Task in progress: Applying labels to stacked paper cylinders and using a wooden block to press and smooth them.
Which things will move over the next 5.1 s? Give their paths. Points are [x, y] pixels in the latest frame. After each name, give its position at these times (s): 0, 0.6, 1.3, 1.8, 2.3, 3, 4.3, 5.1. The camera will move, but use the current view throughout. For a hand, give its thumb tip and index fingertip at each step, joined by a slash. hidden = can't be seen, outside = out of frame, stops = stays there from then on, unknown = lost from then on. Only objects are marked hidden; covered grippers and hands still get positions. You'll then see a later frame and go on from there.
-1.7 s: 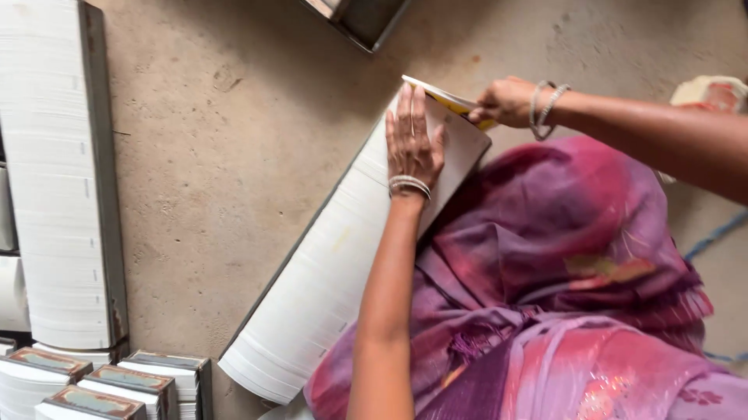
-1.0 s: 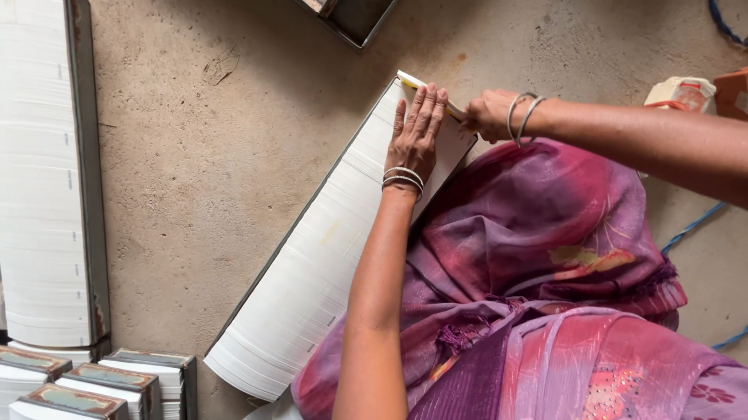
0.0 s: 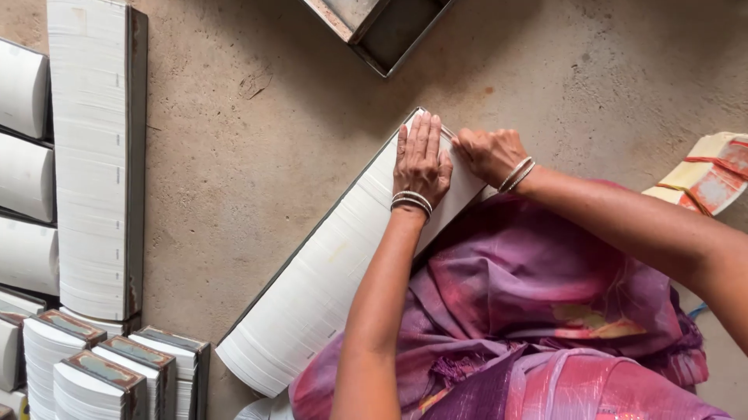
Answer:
long metal tray of white paper blanks: [345, 254] [345, 254] [345, 254] [345, 254] [345, 254] [345, 254] [345, 254] [366, 254]
cream paper block bound with rubber bands: [705, 177] [727, 183] [504, 152] [504, 117] [444, 102] [570, 94] [709, 110] [464, 144]
left hand: [444, 156]/[435, 120] [456, 232]/[434, 176] [430, 242]/[394, 202] [428, 238]/[398, 197] [423, 233]/[394, 203] [417, 144]/[404, 126] [464, 194]/[432, 169] [472, 247]/[463, 215]
right hand: [455, 145]/[472, 151] [683, 172]/outside [511, 120]/[527, 72] [503, 96]/[539, 57] [440, 85]/[470, 41] [541, 116]/[564, 75] [571, 161]/[600, 133] [465, 132]/[454, 90]

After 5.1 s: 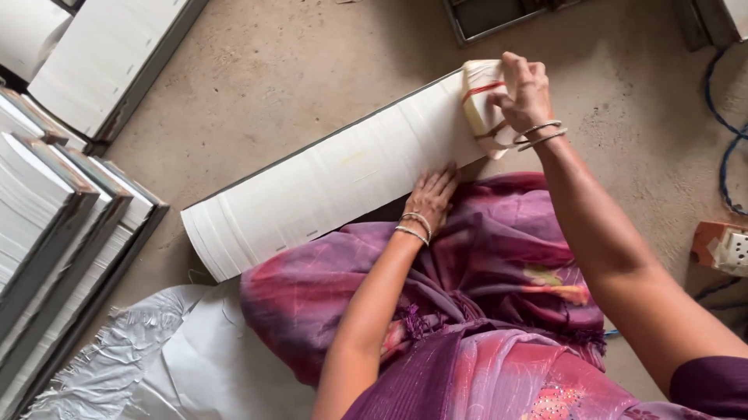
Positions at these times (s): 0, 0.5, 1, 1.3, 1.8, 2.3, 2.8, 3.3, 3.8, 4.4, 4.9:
long metal tray of white paper blanks: [345, 175] [356, 163] [355, 175] [361, 159] [373, 152] [374, 160] [403, 145] [396, 145] [423, 145] [392, 153] [414, 125]
cream paper block bound with rubber bands: [487, 105] [495, 93] [504, 78] [499, 42] [408, 135] [390, 149] [301, 170] [213, 247] [363, 194] hidden hidden
left hand: [445, 204]/[455, 169] [218, 239]/[207, 252] [215, 260]/[229, 270] [218, 247]/[233, 258] [231, 247]/[241, 250] [243, 249]/[246, 255] [246, 261]/[259, 251] [235, 260]/[251, 245] [253, 217]/[262, 224] [209, 218]/[234, 233] [202, 220]/[223, 218]

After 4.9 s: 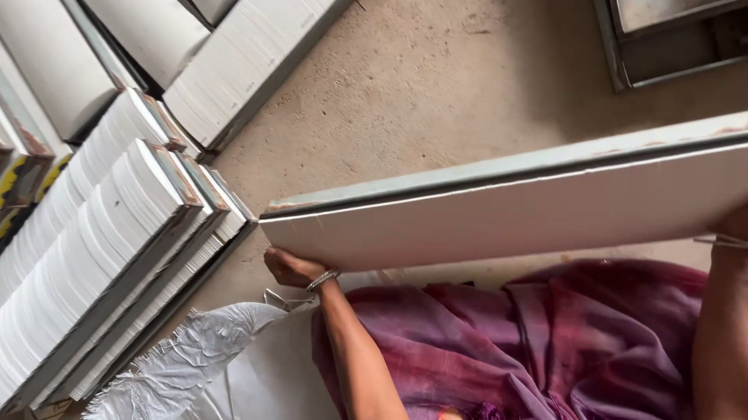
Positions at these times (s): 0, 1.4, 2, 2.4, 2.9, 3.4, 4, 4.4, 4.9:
long metal tray of white paper blanks: [514, 204] [428, 136] [418, 135] [420, 149] [361, 88] [343, 80] [332, 103] stops
left hand: [270, 249]/[288, 249] [223, 254]/[237, 261] [275, 267]/[277, 271] [322, 268]/[323, 267] [296, 224]/[291, 212] [291, 228]/[293, 209] [333, 218]/[335, 197] [356, 241]/[358, 239] [214, 285]/[219, 275]
right hand: [696, 214]/[711, 216] [257, 270]/[252, 255] [569, 32]/[594, 25] [509, 128]/[533, 138] [452, 61]/[457, 41] [378, 123]/[388, 112] [566, 181]/[569, 168] [565, 246]/[562, 237] [387, 282]/[391, 276]

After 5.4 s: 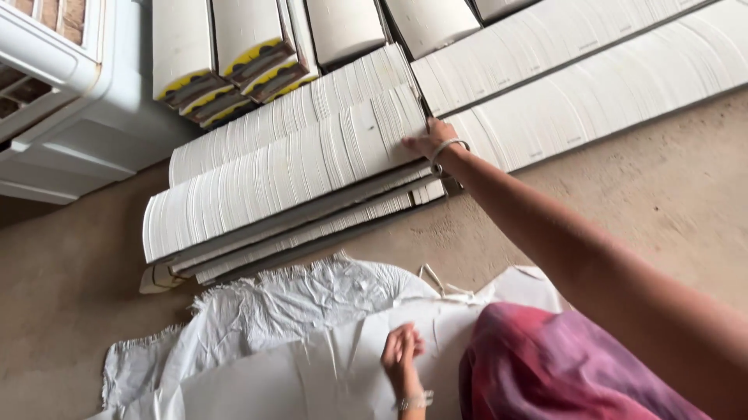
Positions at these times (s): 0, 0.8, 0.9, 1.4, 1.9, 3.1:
long metal tray of white paper blanks: [286, 175] [320, 199] [329, 195] [485, 236] [733, 293] [734, 306]
left hand: [407, 333]/[410, 328] [382, 210]/[392, 211] [381, 213]/[392, 212] [301, 223]/[326, 215] [528, 231]/[523, 230] [650, 343]/[627, 319]
right hand: [400, 144]/[428, 132] [410, 195]/[438, 189] [418, 193]/[436, 193] [629, 252]/[615, 256] outside outside

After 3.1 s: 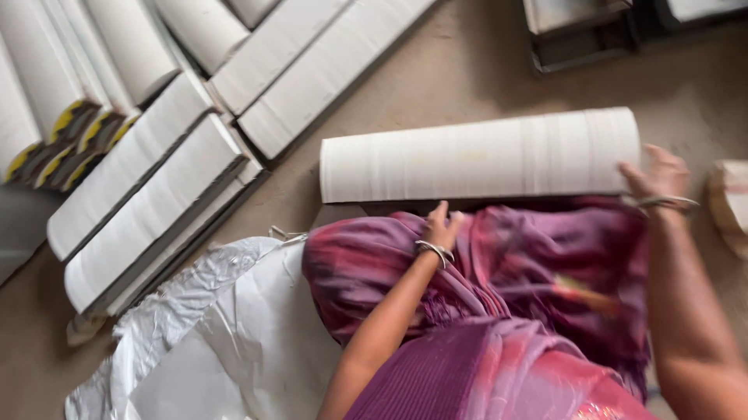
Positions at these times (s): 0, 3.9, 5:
long metal tray of white paper blanks: [479, 157] [453, 136] [453, 136]
thick stack of yellow-printed paper blanks: hidden [219, 389] [746, 103]
left hand: [459, 212]/[445, 202] [264, 393]/[226, 386] [541, 143]/[542, 99]
right hand: [617, 167]/[648, 148] [405, 207]/[398, 189] [688, 144]/outside

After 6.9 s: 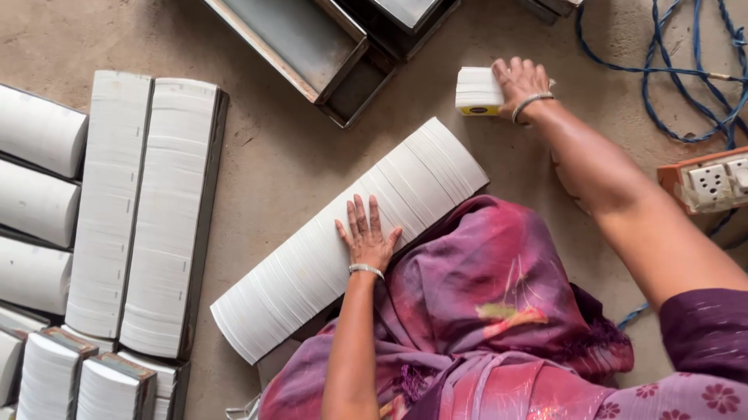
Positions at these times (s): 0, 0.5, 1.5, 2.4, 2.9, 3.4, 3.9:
thick stack of yellow-printed paper blanks: [491, 91] [411, 201] [397, 205] [377, 207] stops
left hand: [401, 230]/[371, 198] [426, 227]/[381, 165] [398, 236]/[363, 182] [337, 241]/[301, 228] [391, 214]/[328, 193] [399, 220]/[324, 194] [386, 229]/[334, 192]
right hand: [500, 111]/[497, 70] [426, 210]/[393, 176] [403, 181]/[406, 152] [406, 207]/[374, 180] [408, 216]/[366, 184] [390, 219]/[348, 188] [410, 211]/[382, 174]

